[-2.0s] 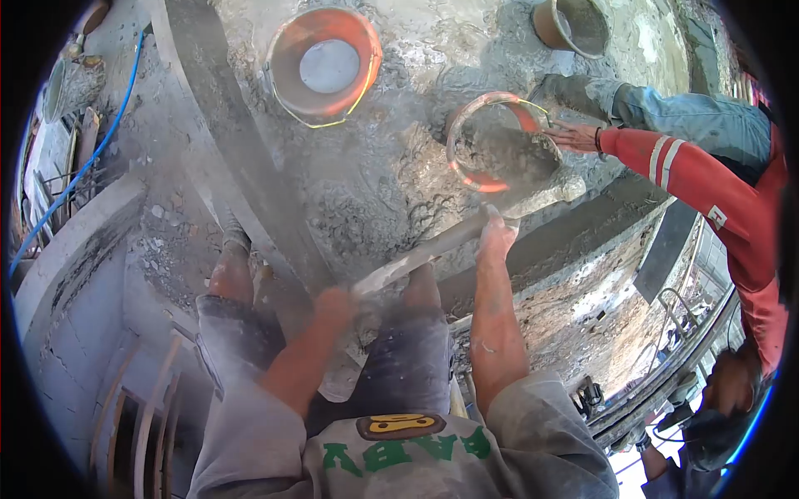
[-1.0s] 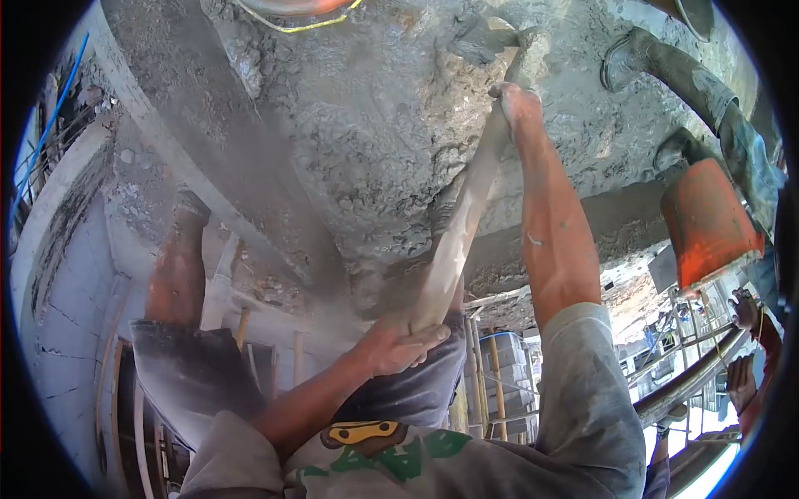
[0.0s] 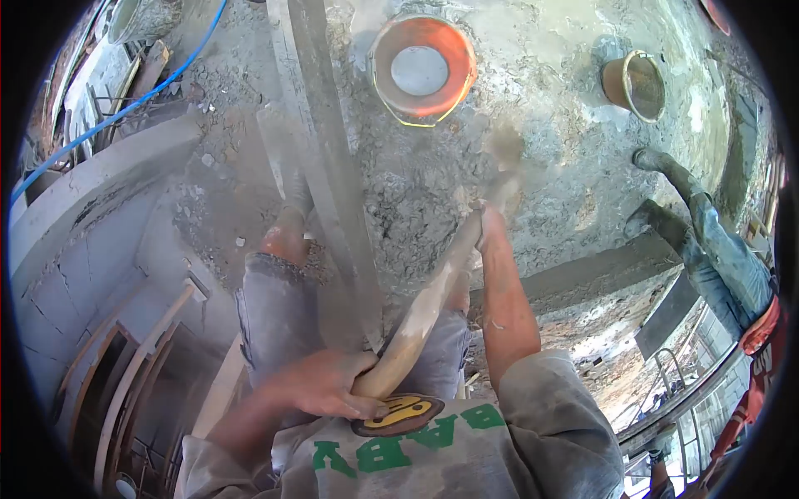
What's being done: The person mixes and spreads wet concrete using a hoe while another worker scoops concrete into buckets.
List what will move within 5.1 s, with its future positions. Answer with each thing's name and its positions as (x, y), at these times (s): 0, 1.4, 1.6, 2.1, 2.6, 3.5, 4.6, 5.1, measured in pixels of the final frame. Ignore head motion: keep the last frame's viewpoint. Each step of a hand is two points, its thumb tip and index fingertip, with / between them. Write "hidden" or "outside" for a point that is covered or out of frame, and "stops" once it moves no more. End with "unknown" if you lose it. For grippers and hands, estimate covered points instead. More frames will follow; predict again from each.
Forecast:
wooden-handled hoe: (457, 256) (417, 248) (419, 272) (443, 271) (441, 187) (489, 260) (414, 298) (424, 273)
left hand: (383, 413)/(367, 378) (409, 347)/(396, 355) (409, 366)/(392, 376) (435, 369)/(409, 376) (340, 295)/(331, 280) (440, 333)/(431, 329) (392, 371)/(384, 389) (338, 396)/(313, 376)
right hand: (477, 202)/(469, 205) (415, 219)/(417, 225) (417, 248)/(416, 256) (442, 238)/(437, 239) (459, 150)/(468, 148) (510, 220)/(507, 225) (415, 271)/(412, 277) (456, 222)/(450, 222)

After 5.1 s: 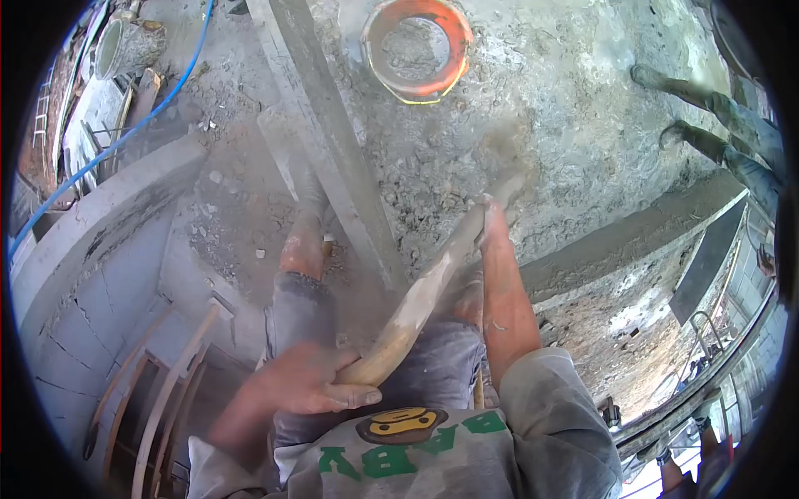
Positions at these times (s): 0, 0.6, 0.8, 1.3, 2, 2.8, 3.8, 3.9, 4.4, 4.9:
wooden-handled hoe: (456, 249) (441, 130) (500, 188) (428, 226) (454, 290) (433, 159) (460, 253) (465, 260) (468, 292) (451, 294)
left hand: (374, 397)/(345, 379) (301, 218)/(297, 198) (403, 278)/(398, 256) (433, 333)/(423, 337) (468, 376)/(448, 384) (287, 278)/(287, 252) (430, 344)/(415, 330) (440, 358)/(423, 348) (461, 392)/(440, 390) (439, 373)/(429, 379)
right hand: (480, 195)/(474, 197) (473, 102)/(471, 100) (545, 146)/(541, 150) (421, 190)/(419, 193) (444, 258)/(437, 264) (471, 118)/(473, 127) (474, 210)/(469, 214) (473, 223)/(466, 226) (468, 254)/(464, 259) (453, 262)/(448, 267)

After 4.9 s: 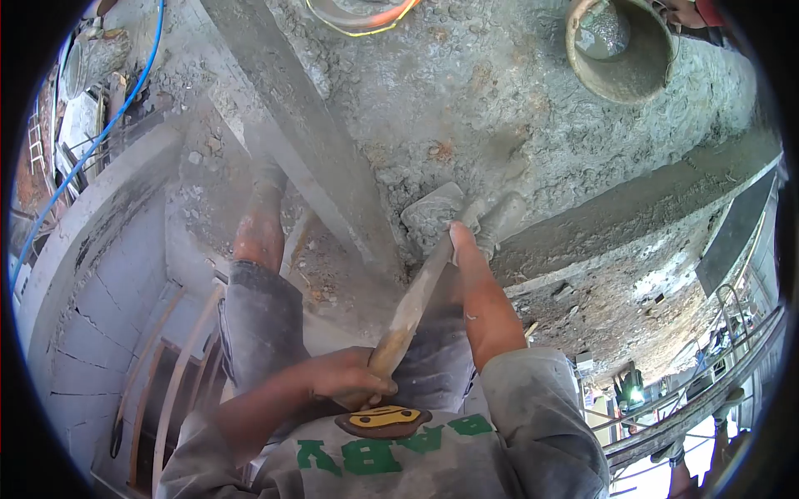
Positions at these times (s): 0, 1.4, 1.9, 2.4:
wooden-handled hoe: (433, 268) (588, 213) (536, 241) (415, 251)
left hand: (389, 390)/(383, 391) (508, 269)/(496, 248) (473, 324)/(451, 315) (374, 384)/(356, 356)
right hand: (447, 223)/(442, 229) (630, 192)/(627, 193) (565, 207)/(560, 210) (436, 190)/(427, 195)

